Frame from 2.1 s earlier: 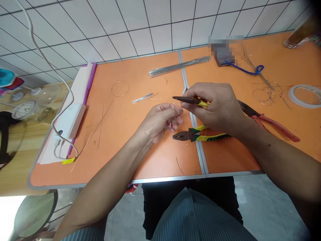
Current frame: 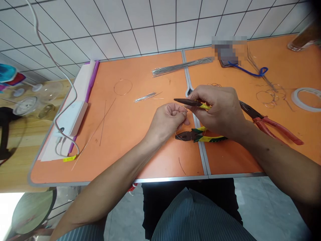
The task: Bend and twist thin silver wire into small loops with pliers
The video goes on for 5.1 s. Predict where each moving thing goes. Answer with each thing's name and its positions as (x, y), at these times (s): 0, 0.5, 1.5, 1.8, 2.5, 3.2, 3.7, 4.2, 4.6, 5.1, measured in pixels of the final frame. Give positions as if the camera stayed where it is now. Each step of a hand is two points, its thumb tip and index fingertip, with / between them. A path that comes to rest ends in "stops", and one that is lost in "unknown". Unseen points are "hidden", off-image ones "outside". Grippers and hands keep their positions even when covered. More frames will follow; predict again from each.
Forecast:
yellow-handled needle-nose pliers: (199, 104) (199, 101) (198, 104) (196, 105) (200, 97) (193, 96) (214, 76) (199, 104) (193, 110) (192, 108)
thin silver wire loop with tail: (188, 122) (188, 122) (188, 123) (187, 123) (188, 118) (186, 117) (189, 116) (181, 104) (188, 111) (190, 111)
left hand: (186, 116)/(186, 116) (186, 112)/(185, 115) (185, 110)/(185, 113) (183, 112)/(186, 113) (189, 110)/(184, 104) (192, 103)/(185, 109) (185, 93)/(175, 102) (169, 81)/(162, 91) (177, 88)/(167, 97) (178, 90)/(168, 97)
right hand: (187, 104)/(191, 109) (185, 103)/(189, 106) (190, 105)/(191, 107) (191, 107)/(189, 107) (188, 98)/(192, 100) (183, 98)/(183, 104) (198, 84)/(198, 90) (190, 109)/(198, 115) (185, 116)/(196, 123) (181, 116)/(195, 119)

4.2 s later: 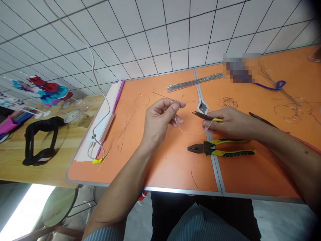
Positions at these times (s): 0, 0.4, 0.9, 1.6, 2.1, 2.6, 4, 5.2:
yellow-handled needle-nose pliers: (211, 118) (205, 124) (203, 123) (203, 122) (202, 123) (202, 123) (200, 123) (195, 117)
thin silver wire loop with tail: (194, 119) (200, 126) (201, 125) (202, 125) (202, 124) (203, 124) (196, 123) (196, 120)
left hand: (183, 101)/(176, 107) (190, 107)/(181, 113) (191, 108)/(181, 113) (191, 106)/(181, 112) (191, 107)/(181, 111) (191, 108)/(182, 113) (184, 110)/(178, 116) (182, 105)/(179, 112)
right hand: (201, 123)/(210, 129) (197, 129)/(208, 136) (193, 129)/(206, 133) (193, 129)/(208, 133) (191, 130)/(202, 136) (192, 128)/(207, 133) (187, 133)/(199, 137) (195, 119)/(197, 119)

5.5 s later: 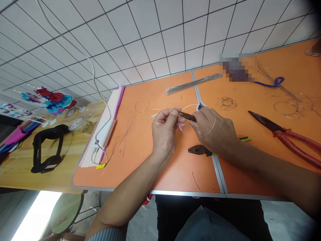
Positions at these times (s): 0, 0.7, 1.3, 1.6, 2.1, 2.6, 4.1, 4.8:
yellow-handled needle-nose pliers: (194, 118) (195, 122) (210, 115) (208, 118) (204, 118) (202, 120) (200, 121) (199, 121)
thin silver wire loop with tail: (197, 122) (193, 122) (189, 133) (187, 136) (186, 136) (187, 136) (185, 137) (184, 137)
left hand: (179, 108)/(177, 115) (178, 108)/(175, 114) (188, 116)/(181, 119) (191, 118)/(183, 121) (189, 117)/(183, 123) (189, 119)/(184, 123) (185, 120)/(182, 123) (185, 120)/(181, 123)
right hand: (192, 121)/(196, 121) (192, 124)/(193, 127) (205, 117)/(203, 118) (205, 122)/(203, 123) (201, 121)/(202, 121) (200, 124)/(202, 123) (199, 124)/(206, 126) unknown

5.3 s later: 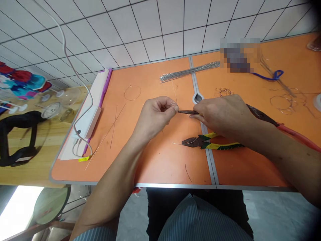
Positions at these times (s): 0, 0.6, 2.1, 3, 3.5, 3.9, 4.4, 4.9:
yellow-handled needle-nose pliers: (195, 112) hidden (206, 101) (207, 102) (205, 101) (206, 99) (206, 98) (209, 96)
thin silver wire loop with tail: (179, 127) (180, 126) (193, 129) (195, 128) stops
left hand: (179, 109)/(176, 112) (183, 103)/(175, 113) (195, 115)/(192, 118) (191, 121)/(192, 120) (192, 122)/(192, 121) (192, 120)/(192, 119) (191, 121)/(191, 118) (193, 118)/(192, 117)

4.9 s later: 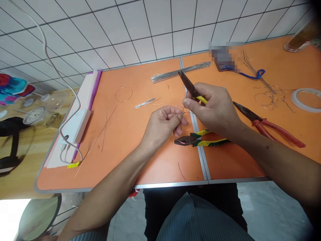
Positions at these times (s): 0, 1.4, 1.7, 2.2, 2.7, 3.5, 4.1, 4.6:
yellow-handled needle-nose pliers: (197, 94) (193, 97) (193, 96) (195, 95) (193, 95) (194, 96) (196, 95) (191, 100)
left hand: (184, 116)/(183, 116) (181, 120)/(181, 118) (180, 120)/(182, 119) (181, 117)/(181, 118) (182, 120)/(181, 119) (180, 122)/(180, 123) (186, 121)/(185, 117) (193, 113)/(183, 122)
right hand: (186, 101)/(189, 105) (184, 102)/(187, 107) (184, 103)/(187, 106) (185, 101)/(187, 104) (186, 101)/(187, 105) (184, 101)/(188, 106) (186, 100)/(190, 105) (184, 107)/(186, 110)

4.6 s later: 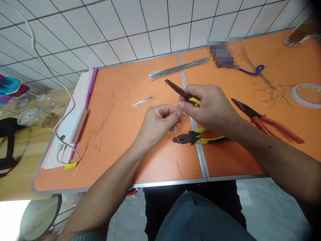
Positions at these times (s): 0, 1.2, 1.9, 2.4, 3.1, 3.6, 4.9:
yellow-handled needle-nose pliers: (189, 97) (189, 104) (189, 106) (189, 106) (188, 95) stops
thin silver wire loop with tail: (187, 125) (179, 112) (177, 114) (178, 114) (187, 116) (190, 119) (193, 120)
left hand: (191, 110)/(181, 120) (164, 89)/(162, 98) (164, 90)/(162, 98) (165, 90)/(162, 98) (169, 92)/(165, 101) (173, 95)/(170, 103) (180, 97)/(173, 104)
right hand: (182, 104)/(184, 108) (181, 105)/(182, 109) (180, 108)/(182, 110) (181, 107)/(182, 111) (170, 106)/(173, 103) (171, 108)/(175, 106) (172, 108)/(177, 106)

